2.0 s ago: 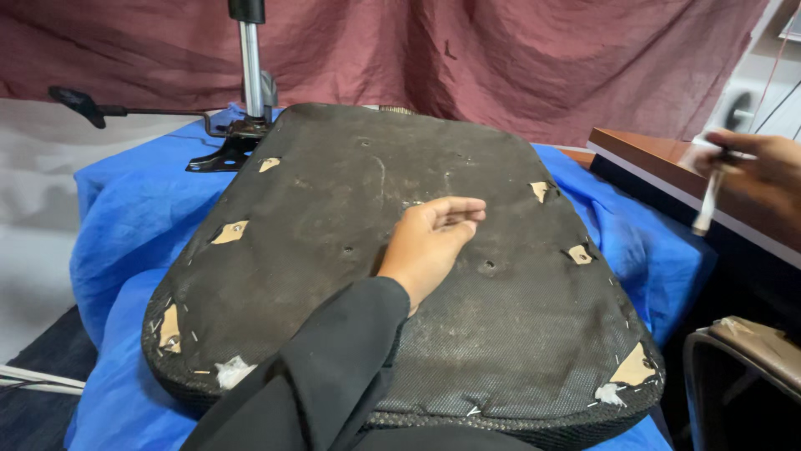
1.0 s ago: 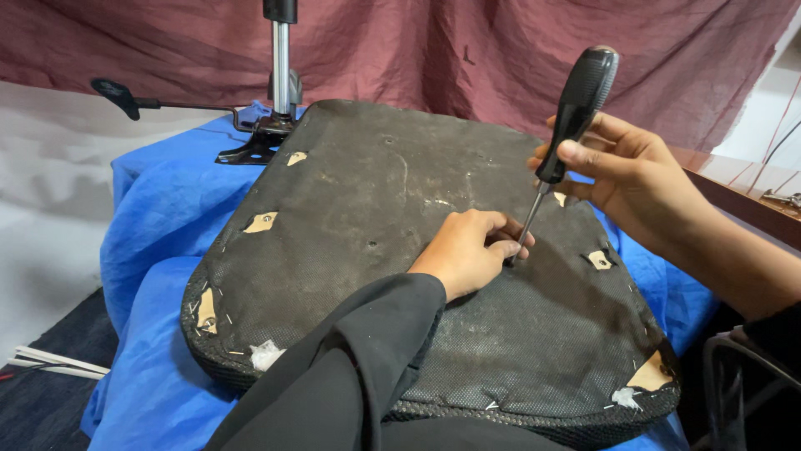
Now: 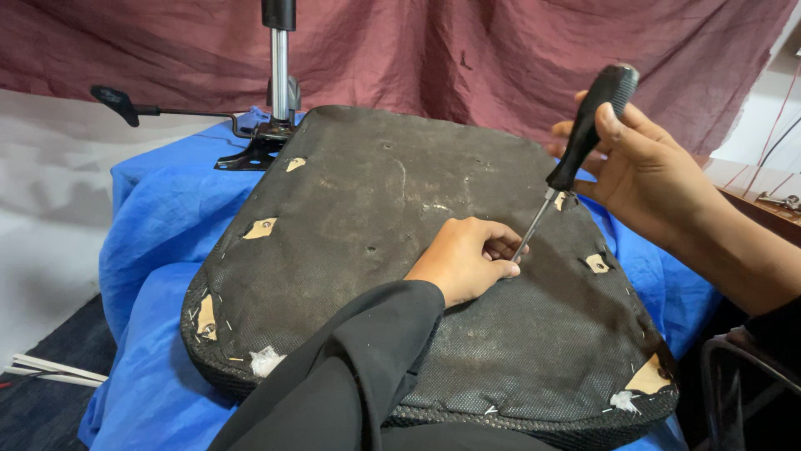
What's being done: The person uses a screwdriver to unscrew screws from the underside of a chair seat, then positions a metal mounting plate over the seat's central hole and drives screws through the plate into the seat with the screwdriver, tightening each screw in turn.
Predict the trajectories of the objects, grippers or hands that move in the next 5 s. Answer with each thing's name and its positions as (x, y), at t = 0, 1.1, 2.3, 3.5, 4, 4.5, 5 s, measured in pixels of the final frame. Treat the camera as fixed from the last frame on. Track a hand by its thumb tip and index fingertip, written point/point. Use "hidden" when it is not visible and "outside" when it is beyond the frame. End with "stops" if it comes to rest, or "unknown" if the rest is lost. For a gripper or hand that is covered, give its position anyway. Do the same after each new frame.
right hand: (605, 111)/(575, 100) (646, 94)/(623, 70) (656, 81)/(630, 68) (658, 71)/(623, 64) (650, 79)/(625, 61) (651, 81)/(629, 69) (647, 79)/(623, 59)

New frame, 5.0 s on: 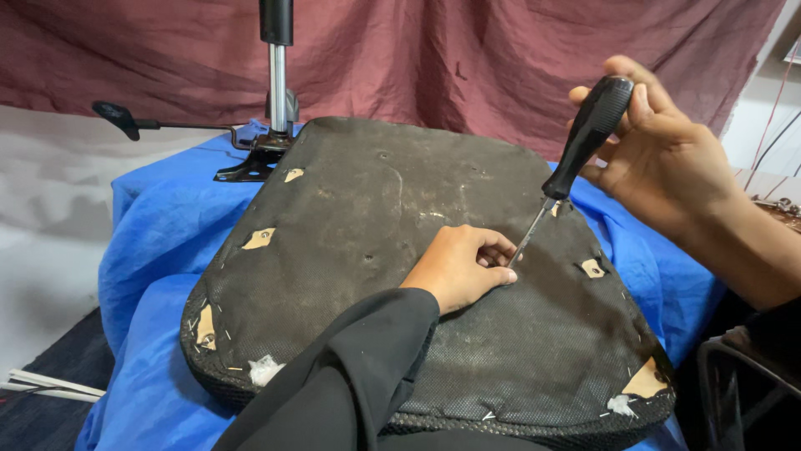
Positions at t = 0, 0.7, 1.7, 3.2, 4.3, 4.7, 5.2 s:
black-handled screwdriver: (571, 170) (573, 173) (576, 173) (577, 174) (585, 177) stops
right hand: (638, 88)/(613, 70) (653, 77)/(622, 76) (658, 68)/(626, 82) (654, 89)/(627, 80) (661, 99)/(632, 88) (661, 105)/(634, 90) (663, 112)/(632, 95)

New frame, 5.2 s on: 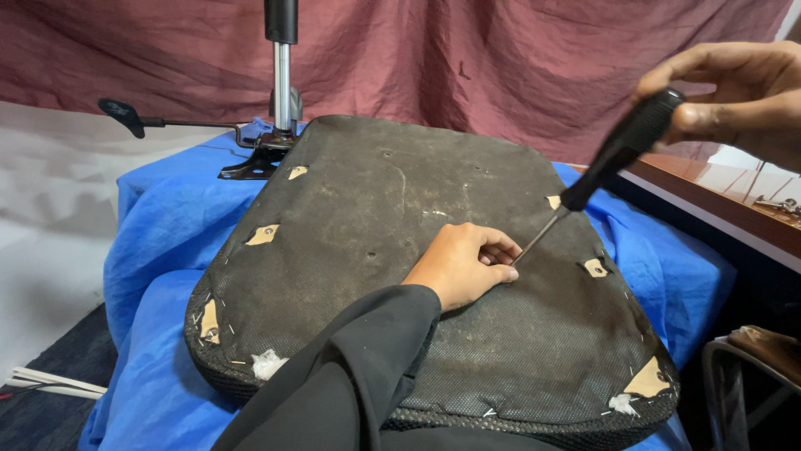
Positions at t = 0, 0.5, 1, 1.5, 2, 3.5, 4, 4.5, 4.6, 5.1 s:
right hand: (671, 115)/(639, 98) (661, 109)/(634, 96) (655, 122)/(632, 97) (655, 112)/(623, 112) (651, 119)/(618, 107) (660, 131)/(637, 129) (674, 136)/(653, 119) (657, 146)/(637, 128) (646, 137)/(628, 126) (663, 115)/(622, 109)

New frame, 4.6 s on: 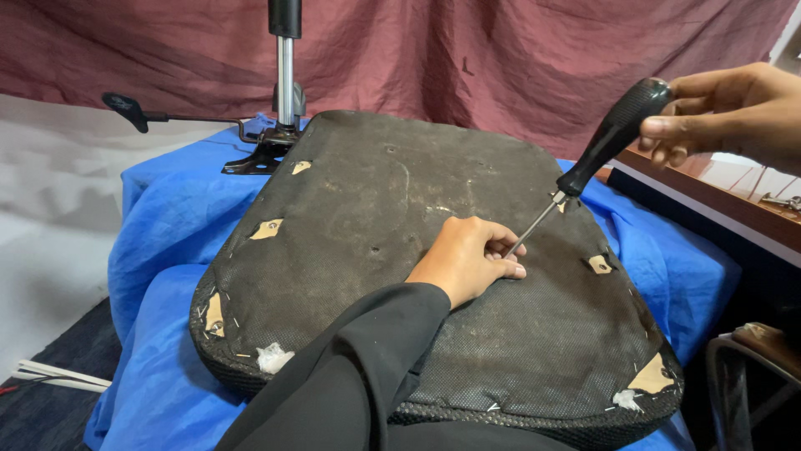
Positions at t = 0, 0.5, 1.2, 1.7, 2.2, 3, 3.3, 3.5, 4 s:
right hand: (653, 133)/(635, 122) (671, 111)/(629, 105) (660, 90)/(633, 77) (675, 84)/(643, 63) (663, 66)/(631, 61) (664, 64)/(632, 59) (663, 70)/(631, 60) (652, 81)/(633, 52) (660, 83)/(632, 61)

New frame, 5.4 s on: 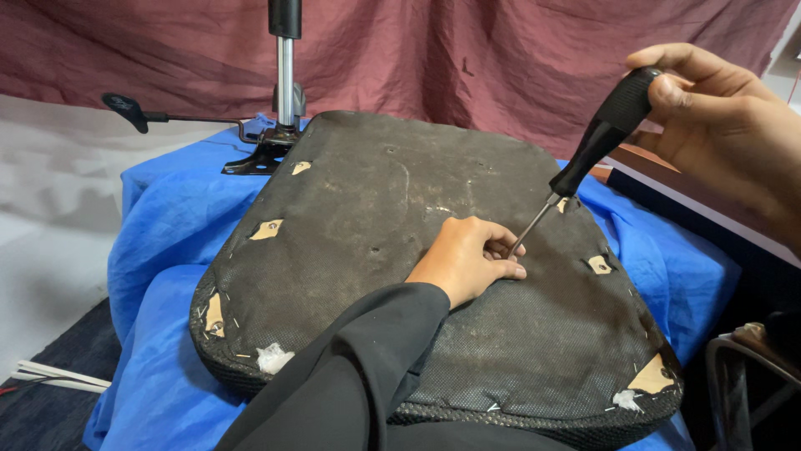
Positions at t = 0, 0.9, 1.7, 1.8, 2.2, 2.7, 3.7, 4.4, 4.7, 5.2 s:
right hand: (655, 82)/(629, 62) (654, 92)/(632, 61) (647, 97)/(622, 69) (648, 91)/(623, 72) (645, 96)/(618, 81) (650, 93)/(629, 70) (671, 97)/(637, 82) (669, 99)/(641, 76) (666, 102)/(649, 80) (677, 106)/(649, 84)

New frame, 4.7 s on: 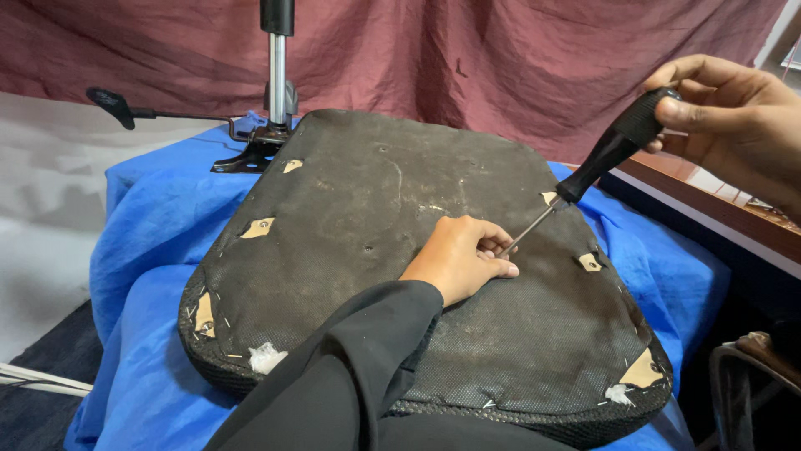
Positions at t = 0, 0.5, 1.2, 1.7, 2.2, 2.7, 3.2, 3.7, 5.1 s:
black-handled screwdriver: (588, 172) (584, 169) (581, 167) (585, 172) (585, 171) (581, 166) (579, 163) (583, 166) (575, 162)
right hand: (660, 106)/(644, 84) (672, 110)/(644, 87) (656, 105)/(644, 81) (658, 100)/(640, 88) (661, 95)/(640, 75) (679, 92)/(648, 71) (664, 98)/(637, 69) (657, 90)/(635, 67) (659, 94)/(633, 68)

